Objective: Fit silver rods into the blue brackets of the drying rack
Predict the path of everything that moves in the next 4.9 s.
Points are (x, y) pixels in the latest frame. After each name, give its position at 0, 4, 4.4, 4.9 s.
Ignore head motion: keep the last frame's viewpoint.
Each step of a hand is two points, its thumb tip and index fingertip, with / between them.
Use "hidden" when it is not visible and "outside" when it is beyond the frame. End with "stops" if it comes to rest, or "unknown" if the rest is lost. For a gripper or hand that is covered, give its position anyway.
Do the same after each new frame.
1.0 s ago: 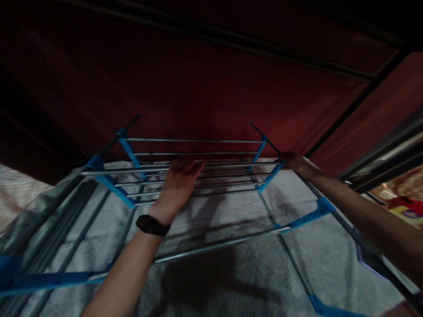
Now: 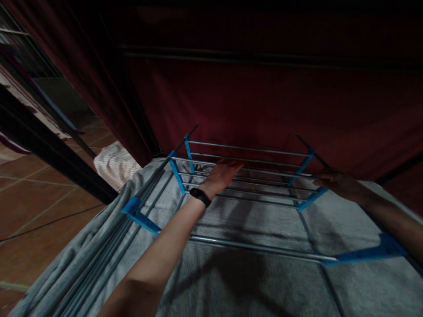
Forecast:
left hand: (233, 172)/(245, 166) (245, 201)/(247, 201) (245, 200)/(247, 200) unknown

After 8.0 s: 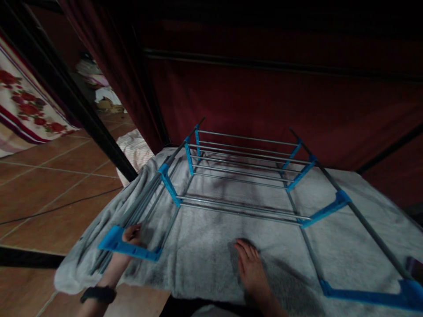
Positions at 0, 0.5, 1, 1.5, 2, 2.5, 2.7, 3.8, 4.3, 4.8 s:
silver metal rod: hidden (47, 252) (237, 256) (237, 254) (233, 241) (237, 248) (237, 250) stops
left hand: (143, 232)/(141, 228) (128, 289)/(125, 297) (167, 302)/(174, 296) (205, 256)/(210, 255) (203, 241)/(208, 235) (204, 245)/(219, 229) (204, 245)/(220, 230) stops
right hand: (243, 260)/(233, 247) (244, 259)/(233, 246) (244, 258)/(234, 251) (261, 255)/(259, 246) (280, 246)/(278, 243) (276, 253)/(271, 254) (267, 257)/(264, 259) (222, 234)/(220, 238) (222, 233)/(219, 234) (223, 230)/(220, 233)

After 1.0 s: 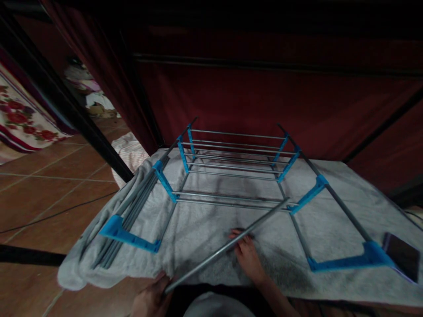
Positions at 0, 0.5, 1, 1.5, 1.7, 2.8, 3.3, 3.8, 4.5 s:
silver metal rod: (231, 244) (231, 241) (228, 231) (230, 237) (230, 238) (231, 241) stops
left hand: (167, 288)/(173, 284) (201, 245)/(206, 245) (199, 233)/(204, 228) (200, 236)/(213, 220) (200, 236)/(215, 221) (200, 236)/(214, 226) stops
right hand: (237, 244)/(228, 239) (253, 240)/(251, 233) (271, 232)/(269, 230) (266, 237)/(263, 240) (258, 241)/(255, 244) (217, 225)/(215, 229) (217, 224)/(214, 226) (217, 221)/(214, 224) (216, 224)/(218, 229)

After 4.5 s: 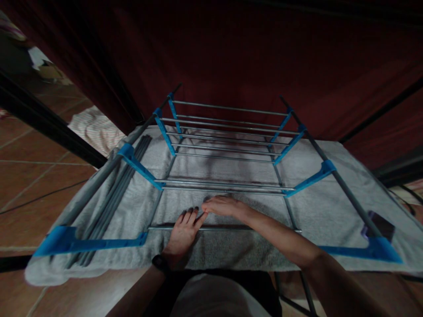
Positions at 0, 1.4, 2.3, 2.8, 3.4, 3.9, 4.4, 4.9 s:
silver metal rod: (223, 229) (219, 219) (232, 215) (230, 216) (228, 214) (225, 213) (221, 212) (220, 211)
left hand: (193, 224)/(206, 213) (191, 223)/(200, 213) (171, 216)/(175, 209) (169, 213)/(162, 208) (178, 211)/(176, 211) (176, 208)/(173, 212) (194, 212)/(189, 213) (192, 212)/(188, 214)
right hand: (208, 212)/(210, 217) (261, 222)/(260, 221) (280, 215)/(278, 214) (280, 217)/(278, 216) (277, 216)/(276, 217) (281, 215)/(280, 214) (277, 214)/(281, 220) (276, 212)/(278, 217)

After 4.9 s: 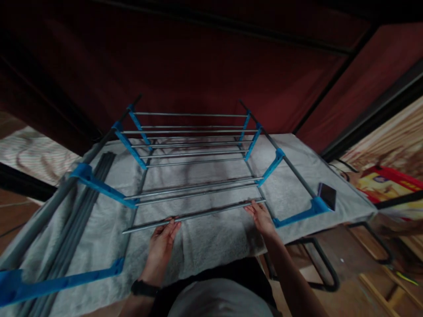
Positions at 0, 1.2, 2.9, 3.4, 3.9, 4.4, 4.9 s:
silver metal rod: (202, 214) (203, 211) (202, 215) (207, 216) (216, 213) stops
left hand: (173, 223)/(168, 225) (169, 224)/(168, 223) (159, 221)/(153, 229) (157, 220)/(154, 226) (173, 217)/(170, 220) (194, 224)/(193, 224) (184, 229)/(193, 217)

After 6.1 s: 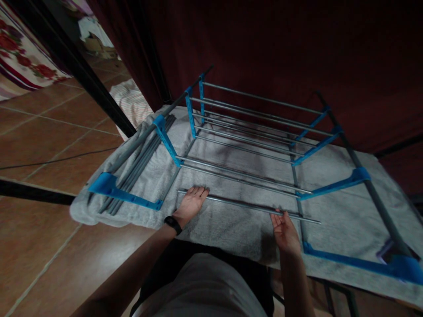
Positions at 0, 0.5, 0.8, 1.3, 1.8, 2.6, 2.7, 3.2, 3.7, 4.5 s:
silver metal rod: (243, 206) (240, 204) (240, 205) (236, 199) (233, 200) (231, 198) (230, 198) (229, 198) (228, 198) (223, 197)
left hand: (202, 197)/(209, 193) (202, 201)/(211, 196) (204, 201)/(212, 198) (203, 197)/(209, 192) (203, 200)/(210, 196) (204, 198)/(212, 193) (203, 198)/(211, 193) (205, 200)/(213, 195) (213, 201)/(223, 197) (210, 201)/(221, 196)
right hand: (285, 212)/(283, 213) (281, 212)/(280, 213) (281, 212)/(281, 213) (287, 210)/(287, 209) (283, 208)/(282, 210) (287, 212)/(297, 210) (287, 211)/(294, 210) (284, 210)/(287, 216) (285, 209)/(285, 212) (290, 210)/(294, 206)

